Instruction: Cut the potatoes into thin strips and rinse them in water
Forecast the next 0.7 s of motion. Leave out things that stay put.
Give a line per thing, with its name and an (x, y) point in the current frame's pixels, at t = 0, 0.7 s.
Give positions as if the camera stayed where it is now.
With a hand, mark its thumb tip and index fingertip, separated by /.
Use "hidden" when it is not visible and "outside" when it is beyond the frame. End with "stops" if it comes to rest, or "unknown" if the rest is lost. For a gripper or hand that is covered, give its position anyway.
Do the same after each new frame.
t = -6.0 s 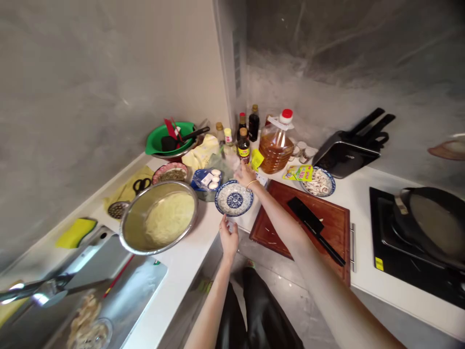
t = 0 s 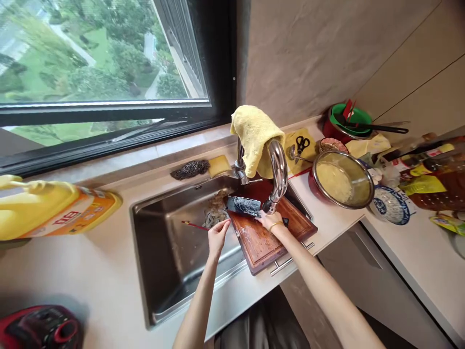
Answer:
left hand: (229, 222)/(230, 220) (220, 220)/(226, 215)

